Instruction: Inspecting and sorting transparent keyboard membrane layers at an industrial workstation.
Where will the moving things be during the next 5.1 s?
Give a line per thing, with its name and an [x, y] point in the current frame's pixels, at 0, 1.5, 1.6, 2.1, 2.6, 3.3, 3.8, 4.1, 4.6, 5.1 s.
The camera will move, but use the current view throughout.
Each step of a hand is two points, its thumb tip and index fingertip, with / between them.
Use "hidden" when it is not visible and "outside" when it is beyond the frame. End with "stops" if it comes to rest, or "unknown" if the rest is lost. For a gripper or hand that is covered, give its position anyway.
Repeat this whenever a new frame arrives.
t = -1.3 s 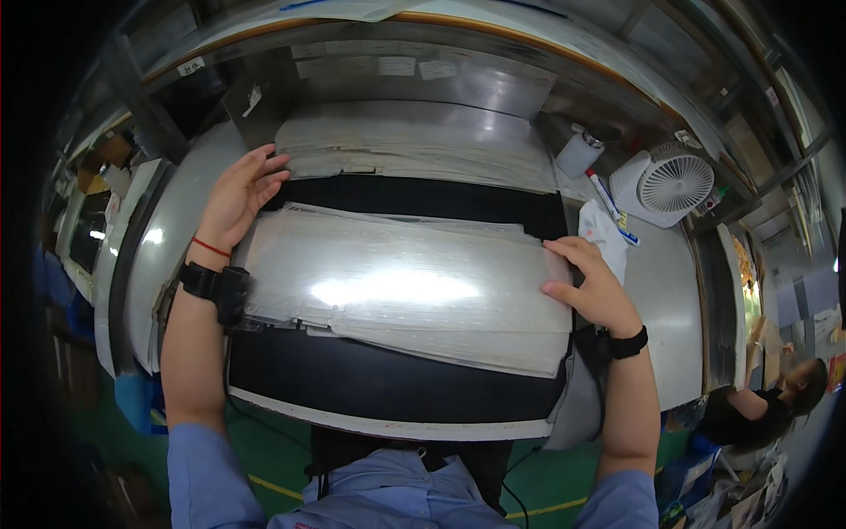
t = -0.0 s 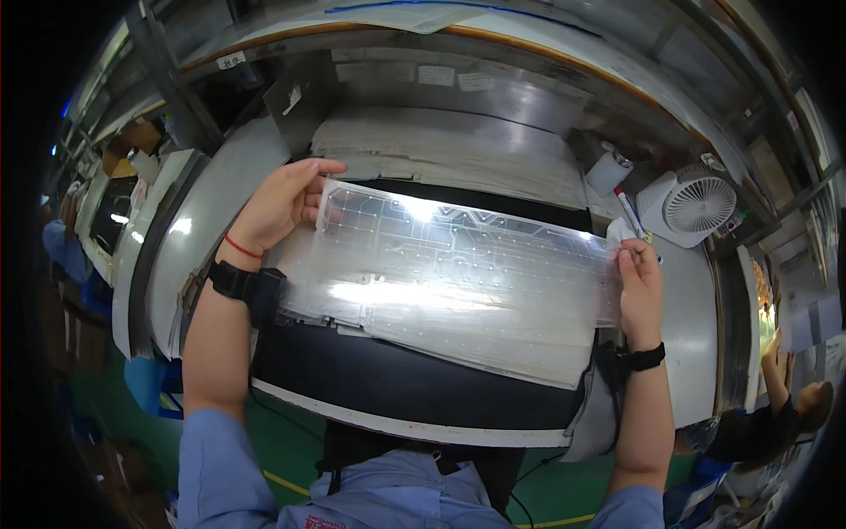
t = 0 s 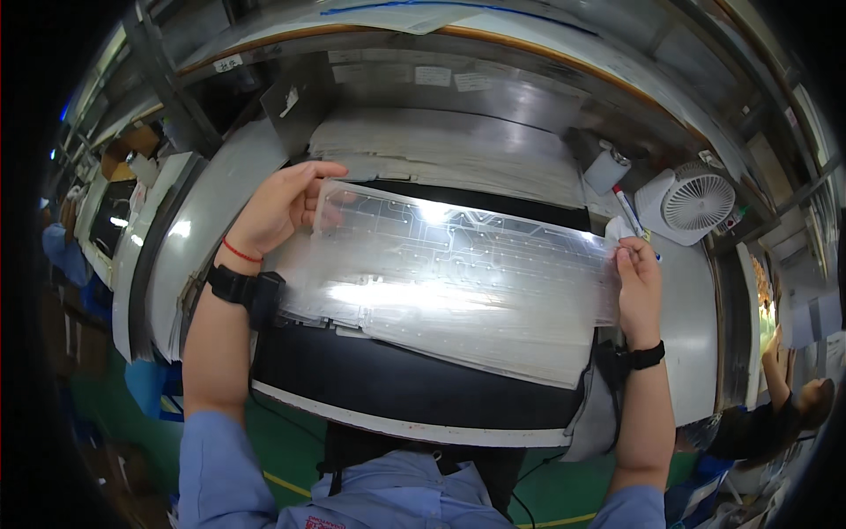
transparent keyboard membrane sheet: [465, 259] [460, 289] [461, 289] [460, 289] [461, 290] [466, 288] [470, 260] [471, 253] [476, 231] [447, 199]
transparent keyboard membrane sheet: hidden hidden hidden hidden hidden hidden hidden hidden [442, 299] [460, 276]
right hand: [623, 251]/[619, 243] [514, 375]/[510, 328] [513, 377]/[510, 330] [517, 375]/[513, 331] [518, 375]/[515, 333] [535, 348]/[548, 324] [632, 251]/[623, 245] [599, 265]/[597, 254] [617, 253]/[619, 240] [612, 256]/[613, 233]

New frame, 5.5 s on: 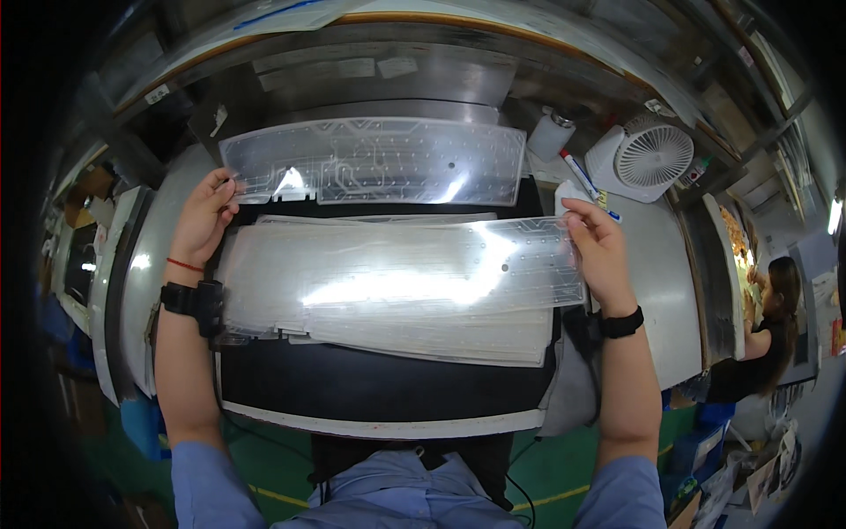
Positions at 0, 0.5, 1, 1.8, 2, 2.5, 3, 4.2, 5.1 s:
transparent keyboard membrane sheet: [412, 267] [418, 236] [411, 205] [416, 234] [400, 242] [403, 241] [404, 242] [407, 246] [409, 236]
left hand: [230, 181]/[237, 172] [242, 178]/[263, 177] [253, 189]/[260, 188] [259, 190]/[263, 188] [264, 205]/[265, 198] [267, 209]/[269, 201] [268, 208]/[270, 200] [268, 206]/[268, 206] [244, 180]/[258, 172]
right hand: [570, 217]/[562, 201] [591, 212]/[580, 201] [598, 207]/[592, 188] [592, 216]/[578, 227] [557, 244]/[553, 243] [516, 294]/[509, 285] [519, 295]/[510, 286] [514, 307]/[518, 286] [583, 213]/[577, 213]

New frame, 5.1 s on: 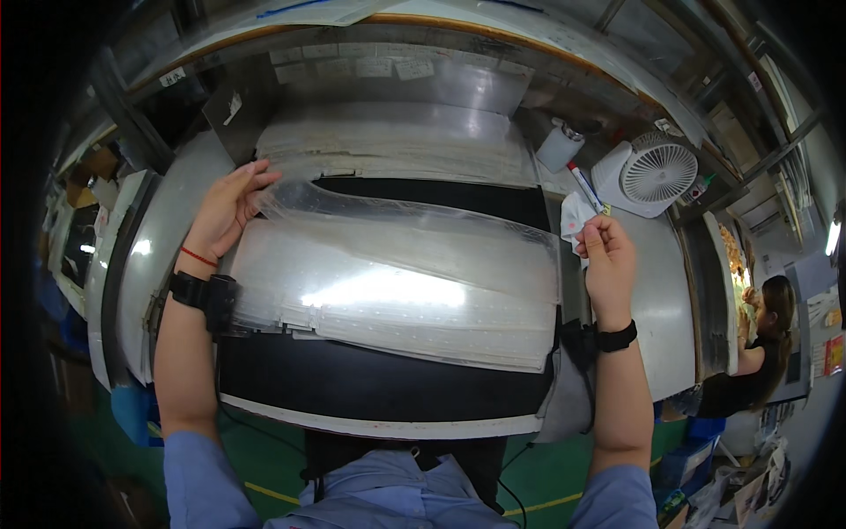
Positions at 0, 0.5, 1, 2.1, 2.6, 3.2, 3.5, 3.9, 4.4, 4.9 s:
transparent keyboard membrane sheet: [420, 238] [411, 238] [399, 176] [388, 136] stops
transparent keyboard membrane sheet: hidden [390, 281] [390, 281] [407, 258] [419, 219] [418, 195] [424, 202] stops
left hand: [255, 171]/[270, 164] [275, 189]/[285, 194] [254, 172]/[264, 167] [250, 160]/[279, 170] [274, 185]/[281, 194] [253, 173]/[265, 180] [260, 170]/[275, 174] [264, 180]/[270, 179] stops
right hand: [589, 225]/[583, 225] [562, 245]/[563, 221] [573, 231]/[572, 214] [578, 233]/[574, 225] [586, 228]/[582, 220] [591, 224]/[580, 231] [584, 228]/[581, 216] [559, 248]/[569, 208] [553, 251]/[565, 206] [553, 251]/[553, 229]

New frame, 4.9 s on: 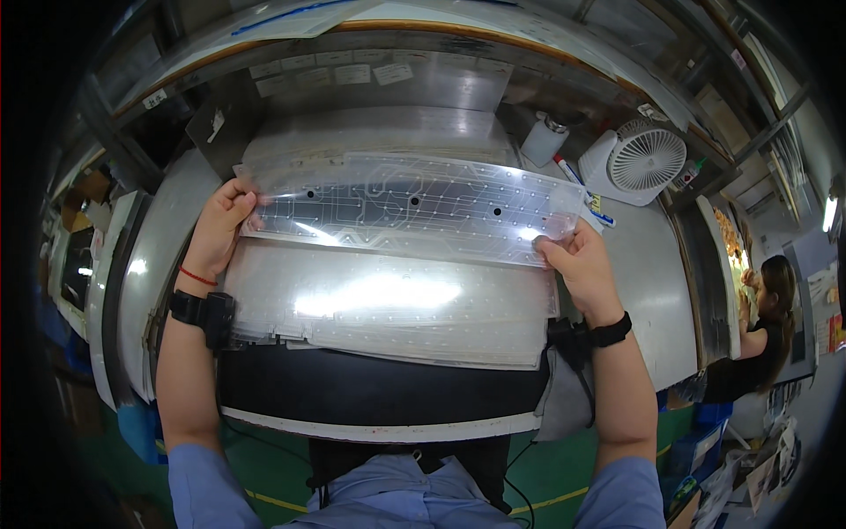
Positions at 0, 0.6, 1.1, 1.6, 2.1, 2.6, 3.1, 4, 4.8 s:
transparent keyboard membrane sheet: [411, 205] [412, 205] [409, 198] [407, 186] [397, 226] [355, 158] [345, 148] stops
transparent keyboard membrane sheet: [391, 290] [391, 290] [391, 290] [391, 290] [391, 290] [391, 290] [385, 278] [406, 233] [404, 203]
left hand: [252, 194]/[256, 194] [253, 194]/[257, 195] [250, 194]/[256, 191] [245, 193]/[252, 187] [254, 190]/[271, 186] [237, 180]/[253, 175] [238, 183]/[253, 177] [263, 200]/[273, 208] [245, 183]/[258, 188]
right hand: [541, 245]/[541, 224] [542, 244]/[543, 221] [554, 225]/[555, 208] [576, 217]/[566, 218] [561, 231]/[560, 206] [559, 224]/[553, 207] [540, 247]/[538, 239] [563, 223]/[556, 218] [572, 217]/[563, 224]

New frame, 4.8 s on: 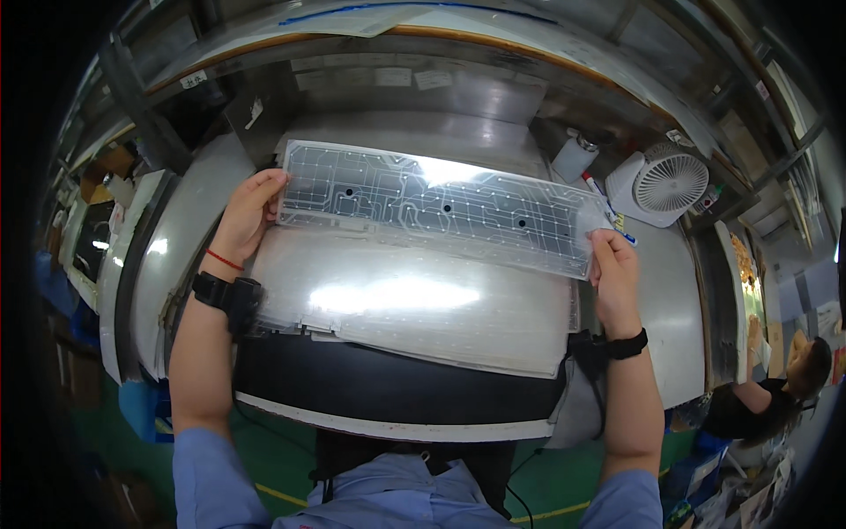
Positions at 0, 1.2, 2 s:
transparent keyboard membrane sheet: [436, 208] [425, 259] [427, 266]
left hand: [280, 173]/[292, 180] [302, 211]/[310, 184] [332, 247]/[338, 217]
right hand: [597, 234]/[588, 240] [585, 243]/[581, 239] [582, 243]/[578, 238]

